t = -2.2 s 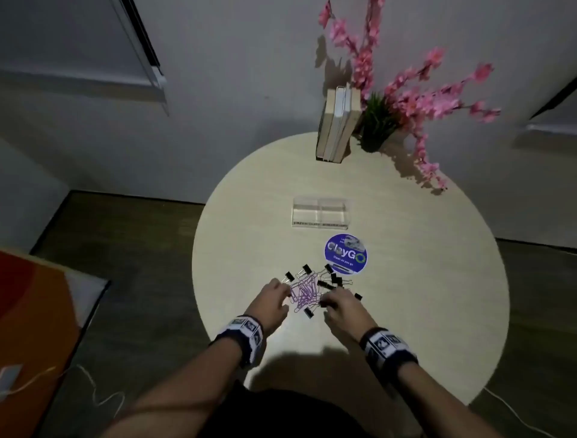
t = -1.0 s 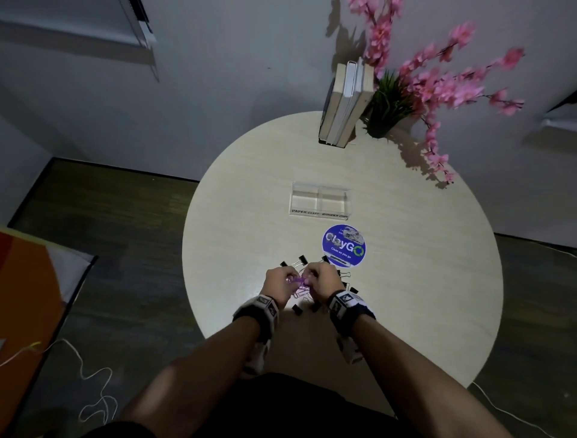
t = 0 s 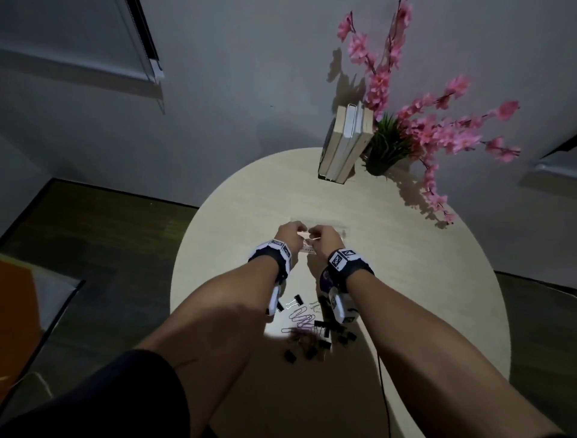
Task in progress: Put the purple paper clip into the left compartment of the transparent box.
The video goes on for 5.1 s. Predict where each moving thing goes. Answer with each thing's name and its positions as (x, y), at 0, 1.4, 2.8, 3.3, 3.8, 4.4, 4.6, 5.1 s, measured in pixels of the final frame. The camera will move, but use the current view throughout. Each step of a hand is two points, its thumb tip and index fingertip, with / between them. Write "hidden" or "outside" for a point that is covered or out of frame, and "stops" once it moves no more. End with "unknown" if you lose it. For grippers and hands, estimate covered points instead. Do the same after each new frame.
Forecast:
bunch of purple paper clips: (303, 321) (299, 328) (307, 231) (304, 241) (304, 241) (304, 241) hidden hidden
left hand: (294, 237)/(304, 230) (301, 330)/(296, 328) (296, 233)/(306, 231) (299, 281)/(306, 285) (300, 325)/(298, 321) (306, 309)/(306, 312) (299, 254)/(305, 255) (299, 237)/(307, 241)
right hand: (314, 241)/(309, 235) (300, 329)/(301, 332) (314, 238)/(307, 240) (313, 289)/(314, 293) (313, 353)/(313, 341) (324, 373)/(322, 370) (320, 358)/(316, 362) (314, 355)/(310, 365)

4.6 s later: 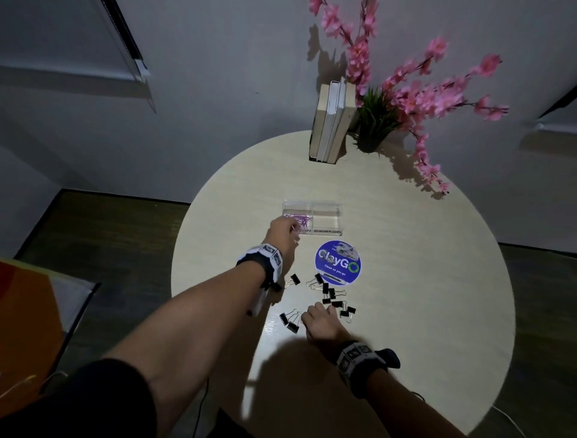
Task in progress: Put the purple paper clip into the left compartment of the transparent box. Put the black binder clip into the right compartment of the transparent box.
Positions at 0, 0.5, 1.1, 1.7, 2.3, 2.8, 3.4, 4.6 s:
bunch of black binder clips: (333, 297) (333, 297) (333, 297) (333, 297) (321, 291) (320, 292) (332, 216) (330, 218)
black binder clip: (295, 279) (295, 279) (295, 279) (295, 279) (295, 279) (295, 279) (295, 279) (319, 273)
left hand: (290, 233)/(297, 234) (290, 217)/(298, 219) (287, 277)/(285, 259) (287, 325)/(289, 275) (307, 309)/(313, 288) (312, 303)/(312, 288) (324, 223)/(327, 221) (308, 297)/(317, 269)
right hand: (317, 331)/(315, 336) (312, 329)/(309, 338) (314, 219)/(308, 216) (332, 335)/(343, 287) (326, 303)/(320, 287) (322, 301)/(318, 294) (333, 224)/(330, 220) (313, 331)/(317, 285)

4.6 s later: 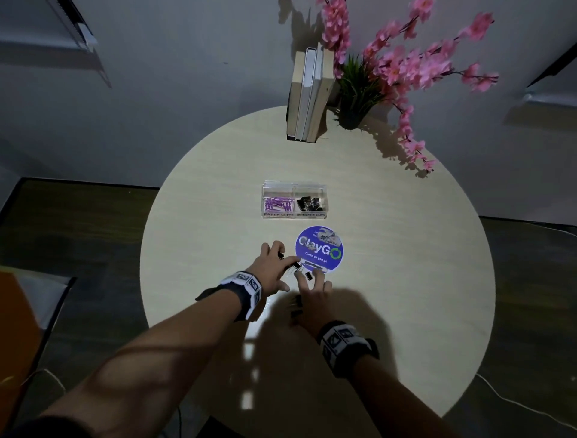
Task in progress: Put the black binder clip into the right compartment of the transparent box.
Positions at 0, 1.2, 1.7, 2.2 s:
black binder clip: (297, 266) (282, 263) (308, 190) (305, 194)
black binder clip: (308, 275) hidden (324, 179) (320, 180)
left hand: (288, 288)/(297, 258) (289, 274)/(288, 271) (306, 193)/(308, 196) (297, 203)/(306, 199)
right hand: (294, 322)/(298, 275) (313, 275)/(308, 273) (315, 193)/(313, 191) (315, 201)/(311, 196)

